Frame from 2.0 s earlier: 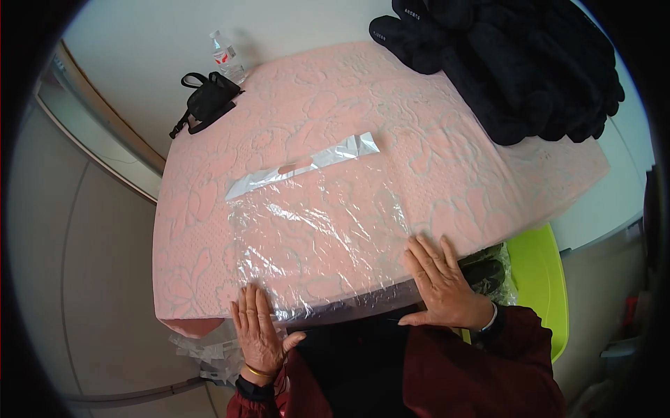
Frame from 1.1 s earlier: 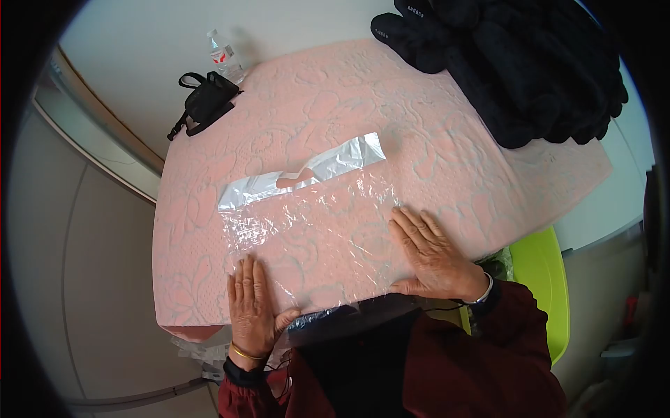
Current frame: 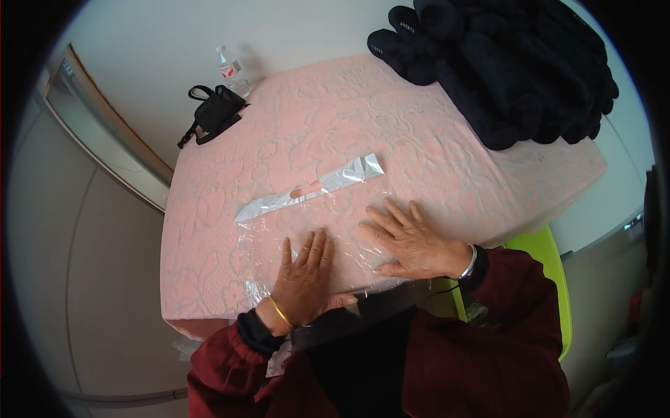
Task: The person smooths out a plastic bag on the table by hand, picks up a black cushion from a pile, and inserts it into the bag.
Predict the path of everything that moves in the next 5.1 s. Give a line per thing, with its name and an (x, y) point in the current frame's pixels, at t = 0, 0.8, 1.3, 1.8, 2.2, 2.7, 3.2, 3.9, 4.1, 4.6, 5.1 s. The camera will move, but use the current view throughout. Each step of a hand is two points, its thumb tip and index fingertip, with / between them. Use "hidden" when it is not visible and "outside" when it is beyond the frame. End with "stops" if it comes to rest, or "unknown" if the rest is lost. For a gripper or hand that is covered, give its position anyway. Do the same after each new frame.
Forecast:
clear plastic bag with white handle strip: (322, 263) (364, 235) (336, 235) (338, 229) (326, 223) (313, 227) (310, 216) (304, 221) (308, 235) (307, 246) (307, 239)
left hand: (356, 302)/(330, 240) (294, 339)/(277, 318) (245, 288)/(252, 279) (304, 354)/(297, 329) (218, 304)/(210, 294) (322, 294)/(309, 264) (412, 285)/(381, 232) (248, 292)/(213, 261) (251, 309)/(214, 278) (367, 297)/(330, 249) (285, 298)/(244, 256)
right hand: (378, 272)/(368, 223) (451, 207)/(472, 203) (445, 225)/(453, 200) (427, 236)/(438, 206) (419, 280)/(414, 261) (386, 277)/(381, 269) (373, 278)/(373, 232) (391, 264)/(396, 211) (400, 277)/(403, 225) (372, 277)/(367, 237) (389, 269)/(389, 215)

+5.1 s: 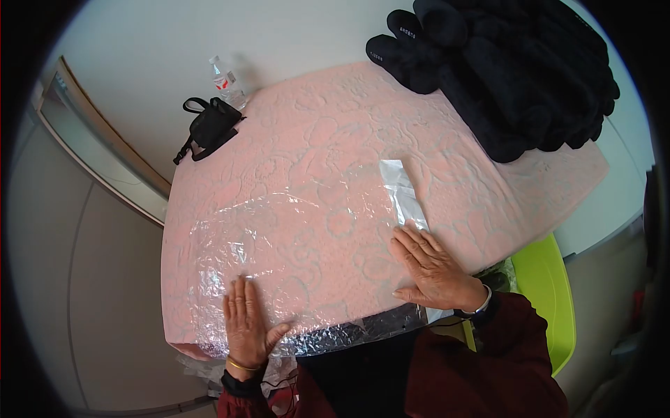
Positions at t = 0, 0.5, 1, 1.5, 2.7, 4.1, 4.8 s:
clear plastic bag with white handle strip: (312, 266) (320, 278) (316, 289) (312, 282) (311, 287) (337, 210) (343, 221)
left hand: (291, 326)/(246, 283) (269, 351)/(224, 323) (387, 328)/(356, 281) (327, 328)/(286, 277) (399, 278)/(371, 217) (341, 333)/(318, 282) (336, 359)/(305, 314)
right hand: (396, 294)/(396, 239) (412, 314)/(412, 269) (385, 301)/(384, 248) (403, 286)/(404, 231) (390, 257)/(385, 209) (401, 280)/(412, 259) (385, 314)/(375, 282)

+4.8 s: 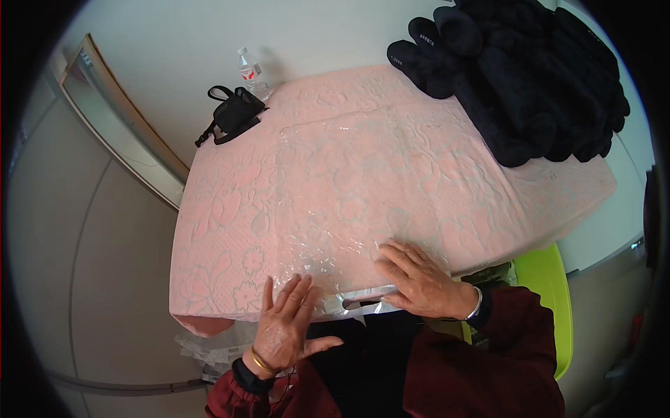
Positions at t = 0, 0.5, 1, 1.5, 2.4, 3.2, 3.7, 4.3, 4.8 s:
clear plastic bag with white handle strip: (356, 204) (350, 200) (354, 221) (353, 223) (352, 240) (349, 236) (356, 263) (352, 261) (350, 278)
left hand: (337, 336)/(312, 288) (350, 310)/(317, 250) (321, 338)/(282, 291) (383, 313)/(353, 257) (324, 334)/(291, 295) (319, 304)/(280, 257) (307, 338)/(276, 307) (341, 303)/(309, 251) (323, 327)/(281, 283)
right hand: (388, 297)/(381, 263) (406, 294)/(407, 233) (425, 316)/(427, 268) (379, 301)/(379, 246) (417, 316)/(428, 263) (414, 280)/(425, 224) (420, 308)/(433, 259) (399, 287)/(408, 230) (411, 307)/(420, 251)

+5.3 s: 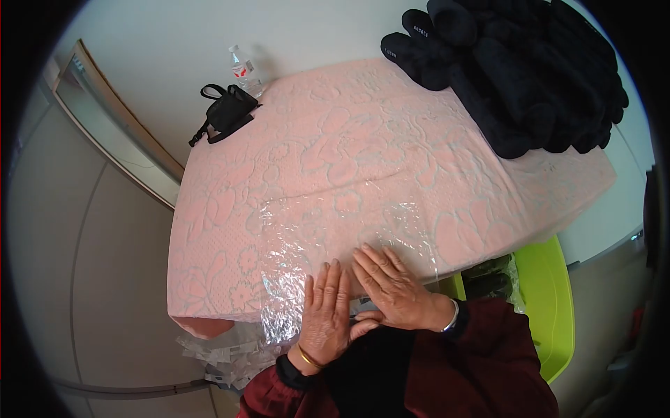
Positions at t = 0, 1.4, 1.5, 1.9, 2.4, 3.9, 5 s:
clear plastic bag with white handle strip: (351, 287) (348, 281) (347, 279) (349, 277) (345, 265) (359, 239) (347, 218)
left hand: (373, 322)/(336, 270) (357, 294)/(333, 234) (333, 288)/(303, 234) (281, 316)/(257, 292) (303, 329)/(302, 329) (275, 314)/(233, 267) (337, 318)/(302, 270)
right hand: (356, 319)/(357, 263) (386, 289)/(386, 235) unknown

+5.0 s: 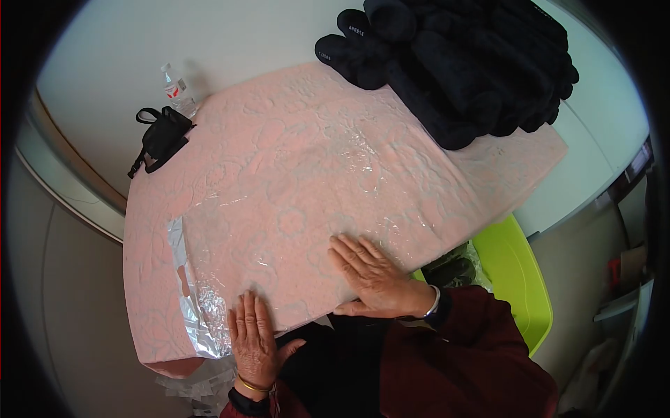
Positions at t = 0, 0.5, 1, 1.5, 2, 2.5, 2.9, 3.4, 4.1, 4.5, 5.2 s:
clear plastic bag with white handle strip: (293, 238) (292, 246) (289, 249) (272, 238) (269, 235) (269, 234) (271, 234) (272, 234) (266, 233) (264, 231) (254, 230)
left hand: (303, 340)/(257, 298) (245, 342)/(216, 312) (219, 315)/(213, 295) (299, 336)/(275, 310) (321, 331)/(305, 311) (308, 326)/(302, 311) (277, 327)/(275, 319) (224, 341)/(223, 336) (327, 328)/(290, 289) (292, 339)/(237, 295) (260, 331)/(204, 306)
right hand: (337, 310)/(334, 250) (388, 261)/(394, 222) (385, 315)/(375, 287) (342, 381)/(315, 374) (351, 304)/(343, 291) (336, 323)/(327, 310) (342, 311)/(331, 297) (331, 336)/(312, 314) (313, 331)/(312, 278) (332, 321)/(332, 266) (320, 317)/(323, 262)

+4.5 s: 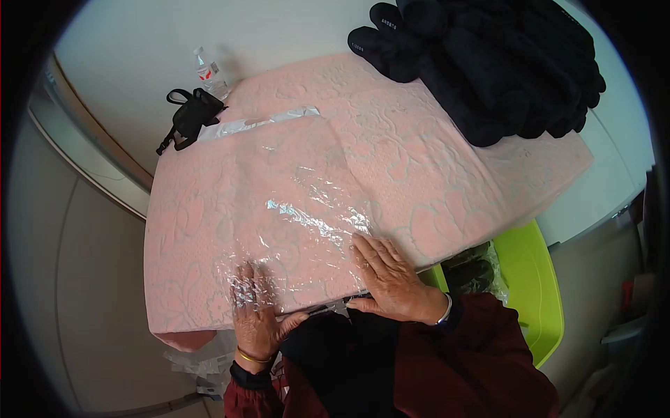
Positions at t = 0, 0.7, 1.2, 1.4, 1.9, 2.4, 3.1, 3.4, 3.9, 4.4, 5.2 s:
clear plastic bag with white handle strip: (291, 209) (281, 206) (289, 213) (292, 212) (295, 219) (298, 220) (297, 219) (299, 218) (298, 216) (298, 223) (300, 225)
black oblong cushion: (487, 75) (487, 75) (487, 75) (487, 75) (487, 75) (487, 75) (487, 75) (487, 75) (498, 75) (474, 81) (392, 117)
left hand: (307, 319)/(258, 270) (276, 307)/(223, 278) (276, 310)/(248, 286) (283, 314)/(266, 296) (277, 319)/(267, 302) (284, 320)/(283, 312) (238, 306)/(227, 287) (241, 303)/(233, 284) (248, 306)/(239, 288) (251, 308)/(242, 290) (260, 311)/(245, 294)
right hand: (349, 304)/(355, 248) (337, 298)/(346, 243) (351, 295)/(345, 264) (356, 295)/(352, 264) (361, 298)/(356, 273) (360, 298)/(353, 277) (479, 148)/(504, 120) (492, 104)/(527, 83) (513, 102)/(529, 103) (507, 99)/(516, 102) (429, 138)/(441, 117)

